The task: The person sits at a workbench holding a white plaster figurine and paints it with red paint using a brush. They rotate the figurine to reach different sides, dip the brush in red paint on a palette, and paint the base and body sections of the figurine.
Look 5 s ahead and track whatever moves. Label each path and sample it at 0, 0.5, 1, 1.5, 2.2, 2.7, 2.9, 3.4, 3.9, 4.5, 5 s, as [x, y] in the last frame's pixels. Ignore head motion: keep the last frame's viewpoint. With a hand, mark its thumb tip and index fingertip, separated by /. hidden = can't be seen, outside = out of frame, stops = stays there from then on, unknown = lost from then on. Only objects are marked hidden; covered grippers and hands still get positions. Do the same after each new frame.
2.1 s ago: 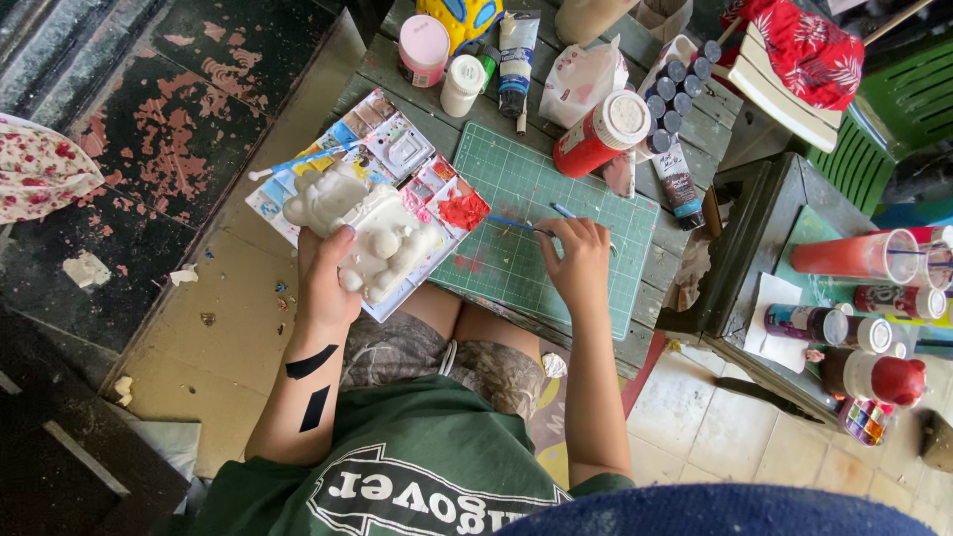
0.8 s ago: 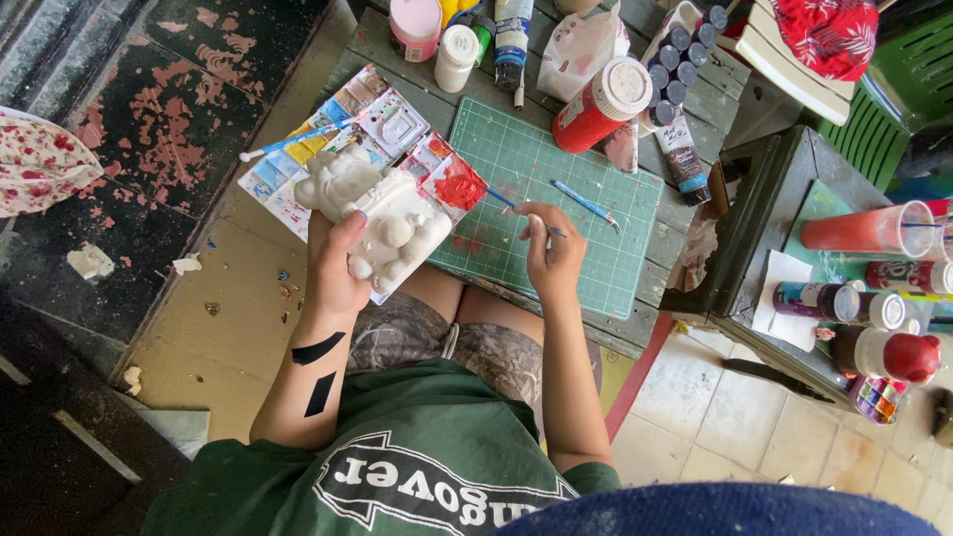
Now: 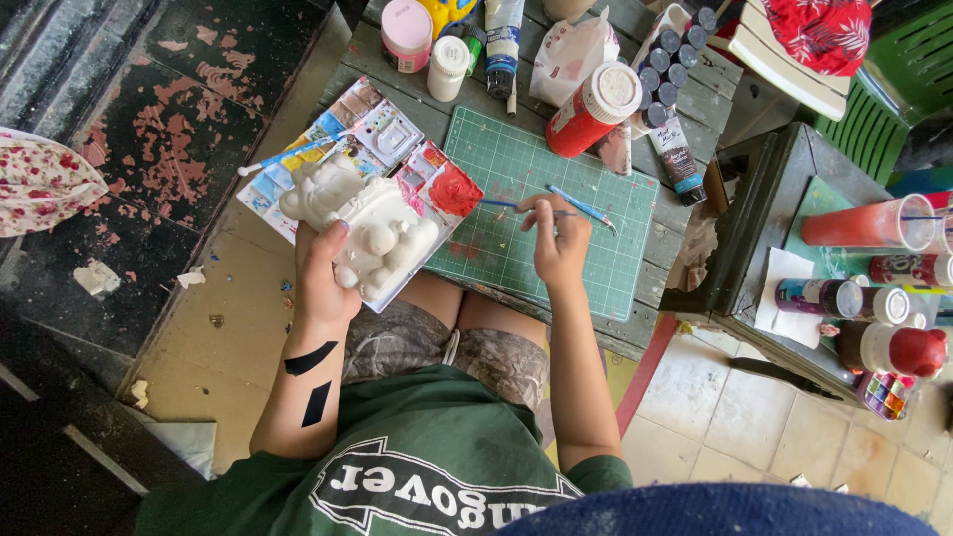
thin dark blue paintbrush with red tip: [524, 207] [524, 208] [533, 204] [534, 206] [535, 204] [533, 196] [521, 202] [513, 223] [516, 212] [530, 202] [523, 202]
right hand: [540, 198]/[524, 203] [540, 199]/[526, 206] [549, 200]/[529, 205] [552, 199]/[533, 205] [561, 189]/[544, 198] [565, 184]/[544, 191] [542, 196]/[530, 200] [531, 218]/[517, 218] [534, 207]/[517, 211] [551, 197]/[533, 200] [543, 192]/[526, 197]

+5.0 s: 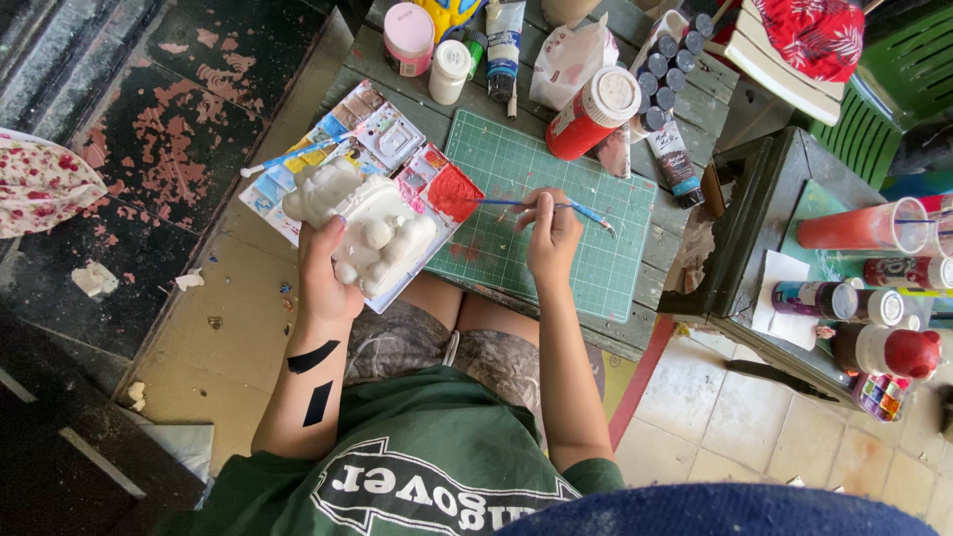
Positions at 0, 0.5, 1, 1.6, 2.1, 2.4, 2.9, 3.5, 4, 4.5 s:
white plaster figurine: [360, 223] [362, 220] [363, 216] [364, 212] [406, 217] [447, 243] [451, 265] [454, 264] [471, 255] [519, 272]
thin dark blue paintbrush with red tip: [523, 204] [537, 207] [525, 204] [512, 223] [587, 270] [606, 266] [583, 307] [557, 306] [599, 304] [620, 309]
left hand: [333, 221]/[344, 181] [338, 217]/[346, 187] [345, 216]/[347, 183] [352, 213]/[353, 188] [414, 235]/[390, 176] [441, 253]/[437, 204] [438, 291]/[456, 215] [444, 285]/[465, 217] [487, 291]/[474, 207] [525, 280]/[523, 226]
right hand: [542, 194]/[525, 198] [558, 204]/[536, 210] [547, 200]/[529, 204] [534, 223]/[519, 221] [618, 280]/[611, 283] [639, 302]/[623, 296] [609, 303]/[592, 300] [570, 298]/[559, 292] [623, 297]/[605, 295] [637, 307]/[622, 306]

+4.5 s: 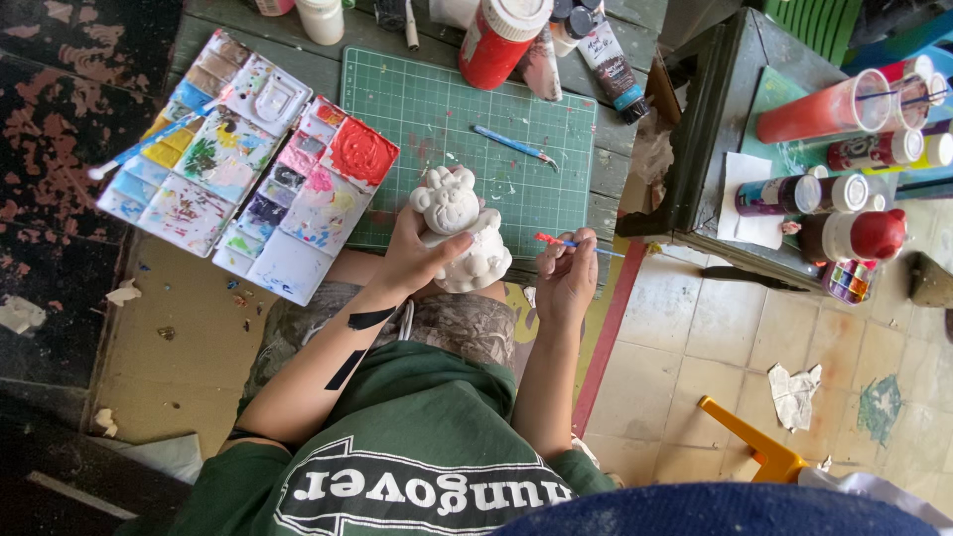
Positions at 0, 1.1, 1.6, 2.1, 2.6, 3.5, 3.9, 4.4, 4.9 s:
thin dark blue paintbrush with red tip: [578, 246] [566, 267] [569, 259] [569, 265] [570, 276] [579, 275] [584, 277] [576, 276] [545, 323]
left hand: [466, 236]/[457, 176] [470, 218]/[477, 183] [468, 215]/[476, 181] [468, 221]/[475, 184] [466, 218]/[474, 181] [470, 216]/[476, 176] stops
right hand: [594, 241]/[579, 242] [572, 255]/[561, 261] [580, 248]/[569, 253] [572, 256]/[564, 258] [561, 266]/[556, 268] [568, 265]/[567, 265] [571, 265]/[570, 265] [561, 263]/[558, 265] [514, 298]/[528, 299]

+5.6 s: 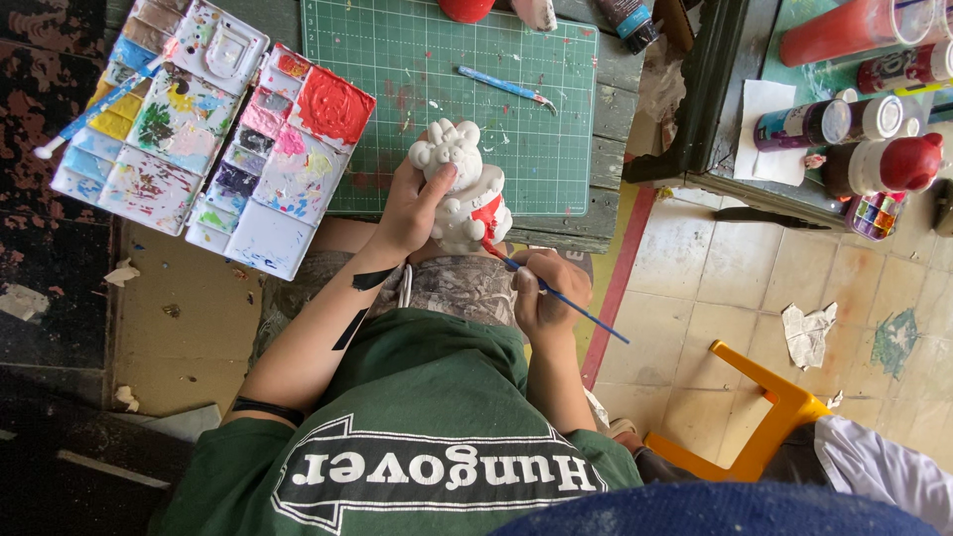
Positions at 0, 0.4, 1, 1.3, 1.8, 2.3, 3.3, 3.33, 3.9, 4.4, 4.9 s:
thin dark blue paintbrush with red tip: [554, 292] [581, 276] [578, 238] [556, 283] [564, 269] [576, 256] [578, 213] [576, 212] [575, 205] [575, 222] [580, 197]
left hand: [452, 163]/[458, 127] [452, 165]/[457, 124] [448, 173]/[456, 128] [449, 172]/[454, 125] [447, 172]/[452, 124] [446, 172]/[453, 129] [448, 178]/[455, 131] [449, 179]/[455, 131] [446, 191]/[460, 145] [440, 194]/[458, 157] [438, 194]/[456, 158]
right hand: [530, 262]/[535, 264] [555, 253]/[553, 254] [566, 227]/[560, 228] [530, 252]/[541, 255] [539, 242]/[543, 242] [556, 236]/[553, 237] [572, 203]/[563, 208] [571, 203]/[563, 208] [560, 202]/[554, 206] [557, 211]/[553, 212] [570, 189]/[560, 196]

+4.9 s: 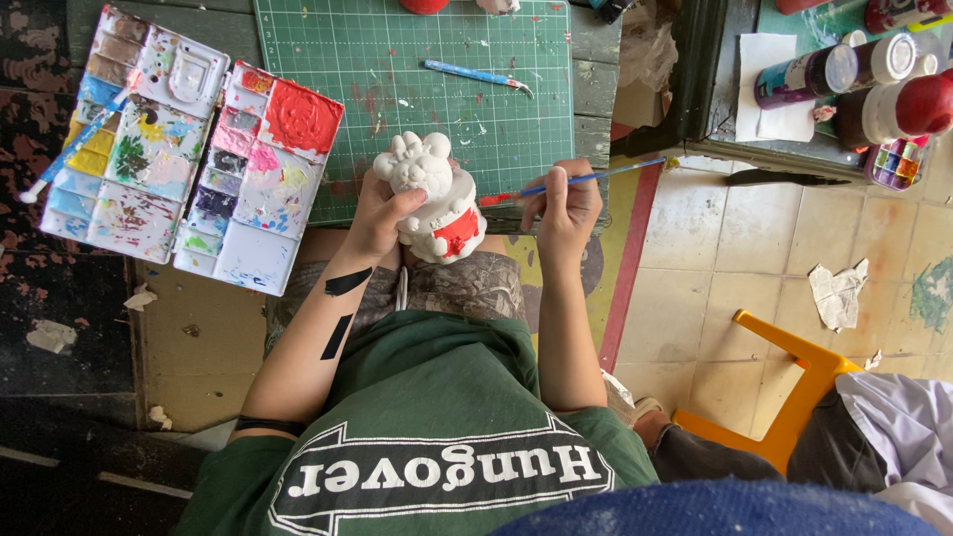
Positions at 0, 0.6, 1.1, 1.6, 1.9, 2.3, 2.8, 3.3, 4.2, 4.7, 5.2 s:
thin dark blue paintbrush with red tip: [569, 180] [571, 171] [539, 275] [546, 250] [560, 237] [523, 290] [568, 233] [591, 206] [530, 289] [538, 277] [535, 280]
left hand: [420, 193]/[436, 154] [423, 192]/[437, 155] [424, 184]/[432, 145] [426, 182]/[435, 146] [427, 179]/[435, 144] [429, 175]/[437, 144] [433, 170]/[433, 131] [434, 164]/[422, 118] [446, 196]/[410, 159] [439, 189]/[401, 152] [438, 191]/[395, 152]
right hand: [558, 173]/[548, 181] [561, 162]/[548, 170] [505, 236]/[507, 239] [523, 220]/[523, 221] [529, 219]/[528, 216] [488, 252]/[499, 250] [534, 211]/[527, 215] [574, 188]/[565, 190] [518, 263]/[505, 261] [522, 254]/[512, 251] [512, 254]/[507, 251]

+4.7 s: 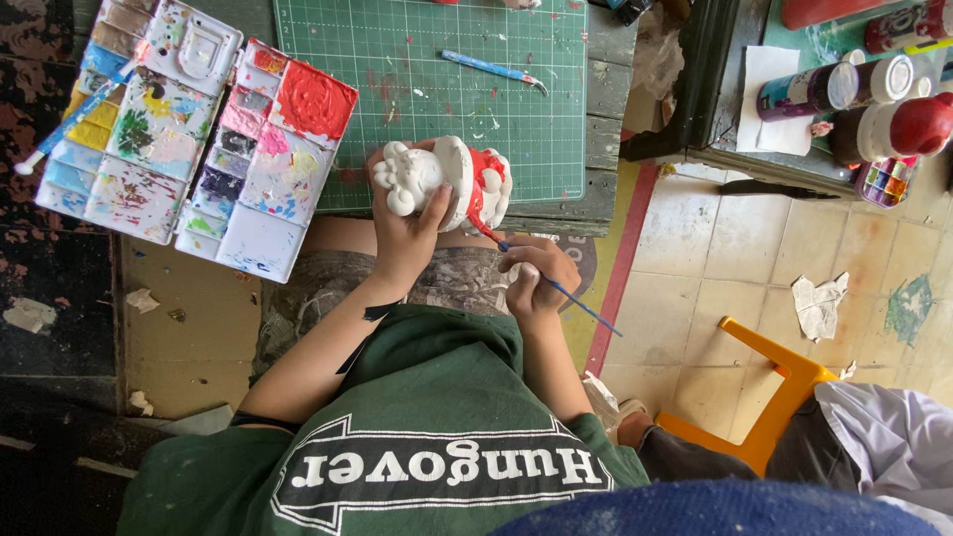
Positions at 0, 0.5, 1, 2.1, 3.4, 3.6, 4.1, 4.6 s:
thin dark blue paintbrush with red tip: [543, 277] [541, 280] [555, 227] [572, 219] [569, 224] [589, 217] [577, 231] [565, 233]
right hand: [529, 253]/[519, 249] [520, 252]/[514, 249] [534, 206]/[518, 214] [533, 199]/[519, 208] [547, 205]/[530, 209] [566, 197]/[546, 200] [555, 206]/[538, 206] [545, 207]/[532, 206]

